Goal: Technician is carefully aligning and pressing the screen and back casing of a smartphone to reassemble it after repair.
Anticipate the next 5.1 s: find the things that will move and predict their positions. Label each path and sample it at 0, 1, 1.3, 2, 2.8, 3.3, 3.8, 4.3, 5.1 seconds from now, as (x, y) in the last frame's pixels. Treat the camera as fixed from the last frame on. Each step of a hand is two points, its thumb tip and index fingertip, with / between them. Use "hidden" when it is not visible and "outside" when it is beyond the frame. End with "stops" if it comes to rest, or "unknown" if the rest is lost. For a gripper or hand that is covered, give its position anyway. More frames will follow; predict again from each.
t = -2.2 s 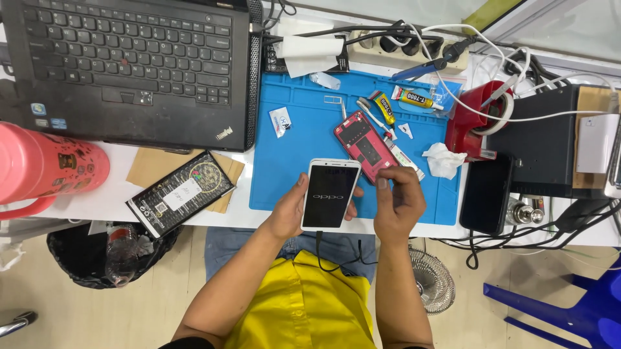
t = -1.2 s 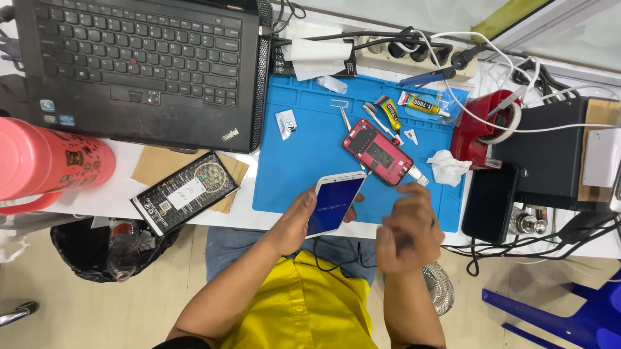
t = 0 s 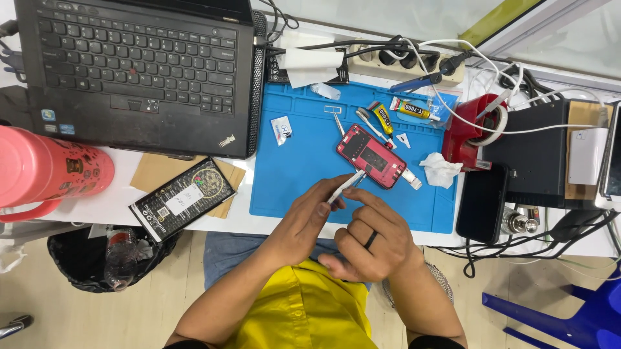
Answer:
white smartphone: (346, 188) (352, 198) (346, 208) (348, 217) (349, 214) (340, 200) (344, 187) (349, 184) (361, 183)
left hand: (323, 203)/(353, 177) (330, 210)/(360, 185) (330, 212)/(365, 191) (333, 219)/(370, 203) (330, 218)/(368, 201) (329, 187)/(358, 175) (319, 180)/(369, 169) (323, 182)/(368, 167) (341, 192)/(374, 169)
right hand: (314, 261)/(341, 241) (348, 244)/(361, 230) (356, 208)/(349, 206) (357, 216)/(356, 216) (367, 217)/(362, 211) (360, 178)/(356, 160) (346, 234)/(369, 232) (338, 227)/(365, 221) (351, 225)/(372, 214)

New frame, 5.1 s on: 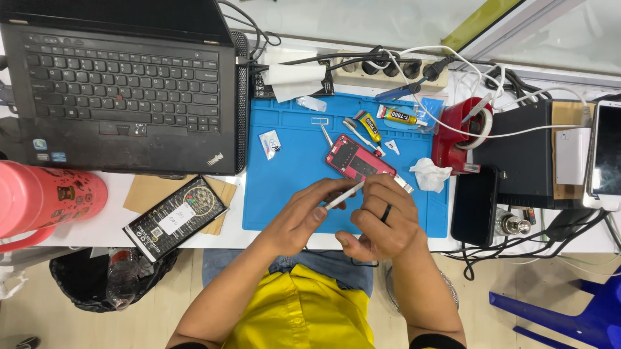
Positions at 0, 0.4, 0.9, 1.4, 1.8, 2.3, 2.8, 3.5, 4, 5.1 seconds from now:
white smartphone: (343, 196) (334, 196) (339, 197) (344, 198) (346, 200) (348, 205) (326, 204) (279, 197) (292, 196) (302, 194)
red phone back cover: (360, 163) (360, 163) (360, 163) (360, 163) (360, 163) (360, 163) (360, 163) (361, 168) (318, 162) (315, 162)
metal tweezers: (327, 136) (327, 136) (327, 136) (327, 136) (327, 136) (327, 136) (327, 136) (327, 136) (333, 150) (336, 154)
left hand: (323, 206)/(357, 180) (308, 200)/(352, 175) (314, 212)/(353, 177) (319, 214)/(355, 177) (325, 212)/(357, 179) (332, 215)/(361, 186) (302, 201)/(346, 180) (249, 180)/(298, 174) (266, 173)/(309, 173) (278, 171)/(321, 176)
right hand: (334, 239)/(358, 225) (371, 194)/(370, 192) (368, 200)/(366, 201) (332, 245)/(358, 234) (334, 245)/(361, 234) (343, 246)/(368, 235) (386, 179)/(381, 177) (376, 184)/(388, 168) (337, 175)/(340, 174) (393, 179)/(386, 178)

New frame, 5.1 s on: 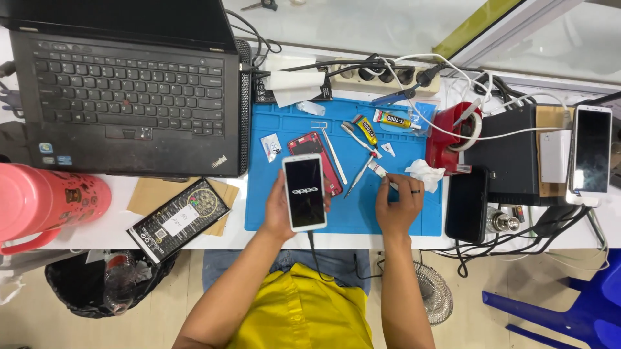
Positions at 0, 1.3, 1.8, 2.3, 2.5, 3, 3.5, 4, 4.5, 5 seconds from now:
white smartphone: (305, 192) (272, 182) (278, 185) (284, 187) (288, 190) (288, 187) (285, 185) (284, 186) (285, 188) (281, 183)
red phone back cover: (316, 161) (403, 151) (312, 161) (305, 161) stops
yellow glue tube: (366, 130) (366, 130) (366, 130) (366, 130) (366, 125) (390, 112) stops
small white cleaning brush: (357, 139) (357, 139) (357, 139) (357, 139) (357, 139) (357, 139) (357, 139) (356, 134) (400, 113) (401, 115)
left hand: (281, 170)/(323, 175) (246, 163)/(284, 155) (254, 165)/(295, 164) (264, 164)/(301, 167) (267, 165)/(305, 172) (268, 162)/(307, 170) (265, 162)/(306, 163) (264, 164)/(303, 162) (264, 166)/(304, 164) (259, 162)/(298, 160)
right hand: (391, 177)/(385, 176) (415, 171)/(418, 163) (330, 177)/(336, 170) (378, 145)/(386, 132) (371, 135)/(375, 126) (401, 120)/(401, 112) (391, 159)/(387, 154) (364, 142)/(365, 138) (409, 128)/(408, 123) (347, 164)/(351, 158)

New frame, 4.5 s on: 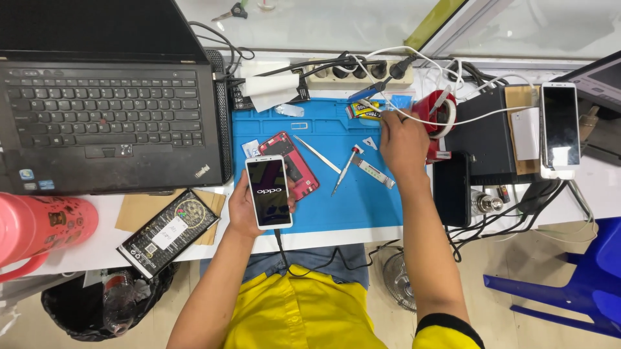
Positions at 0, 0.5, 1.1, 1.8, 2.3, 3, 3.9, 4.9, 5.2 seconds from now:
white smartphone: (269, 192) (265, 188) (311, 211) (330, 235) (292, 200) (300, 206) (316, 207) (318, 208) (322, 217)
red phone back cover: (289, 165) (289, 165) (289, 165) (335, 138) (291, 159) stops
small clear plastic piece: (289, 111) (289, 111) (289, 111) (289, 111) (285, 111) hidden (341, 189) (342, 195) hidden
left hand: (247, 172)/(286, 167) (241, 168)/(280, 163) (290, 184)/(329, 193) (313, 205)/(352, 217) (265, 176)/(311, 179) (271, 202)/(320, 186) (287, 218)/(330, 190) (289, 221)/(333, 191) (294, 224)/(337, 196)
right hand: (385, 122)/(383, 117) (328, 163)/(331, 157) (342, 154)/(345, 151) (365, 152)/(366, 153) (287, 114)/(288, 102) (343, 174)/(340, 174) (359, 183)/(344, 193) (369, 190)/(343, 206) (371, 190)/(346, 212)

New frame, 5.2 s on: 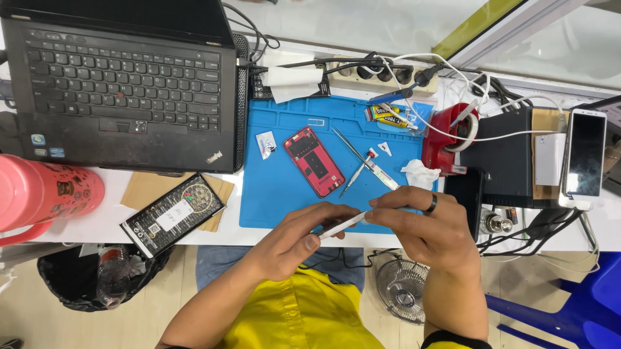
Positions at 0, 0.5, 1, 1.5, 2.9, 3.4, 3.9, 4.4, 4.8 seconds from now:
white smartphone: (343, 226) (345, 232) (338, 246) (321, 225) (303, 184) (307, 184) (308, 183) (305, 181) (304, 178)
small clear plastic piece: hidden hidden hidden (376, 172) (373, 201) stops
left hand: (315, 231)/(359, 206) (319, 234)/(361, 213) (322, 236)/(363, 218) (294, 190)/(346, 208) (287, 179)/(291, 159) (292, 177)/(301, 148) (284, 178)/(297, 153) (286, 177)/(296, 153) (290, 176)/(298, 152)
right hand: (395, 204)/(367, 224) (388, 208)/(370, 226) (384, 213)/(370, 232) (383, 174)/(382, 163) (302, 216)/(320, 172) (310, 212)/(324, 168) (322, 212)/(333, 171) (307, 213)/(328, 168) (305, 216)/(327, 169)

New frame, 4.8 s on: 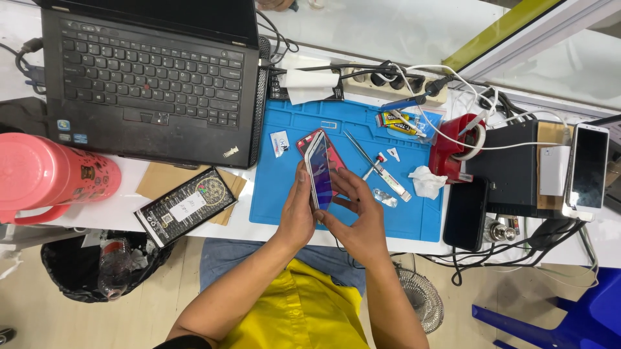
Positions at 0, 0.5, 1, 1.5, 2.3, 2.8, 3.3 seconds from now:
white smartphone: (319, 174) (316, 182) (331, 182) (331, 178) (337, 183) (344, 193) (339, 188)
left hand: (308, 170)/(313, 150) (308, 176)/(315, 159) (332, 182)/(337, 153) (318, 182)/(326, 160) (319, 172)/(318, 160) (318, 193)/(321, 177) (326, 185)/(316, 150)
right hand: (317, 211)/(341, 167) (328, 207)/(346, 171) (340, 199)/(335, 193) (349, 200)/(362, 178) (360, 196)/(362, 172) (355, 207)/(371, 173) (349, 199)/(349, 196)

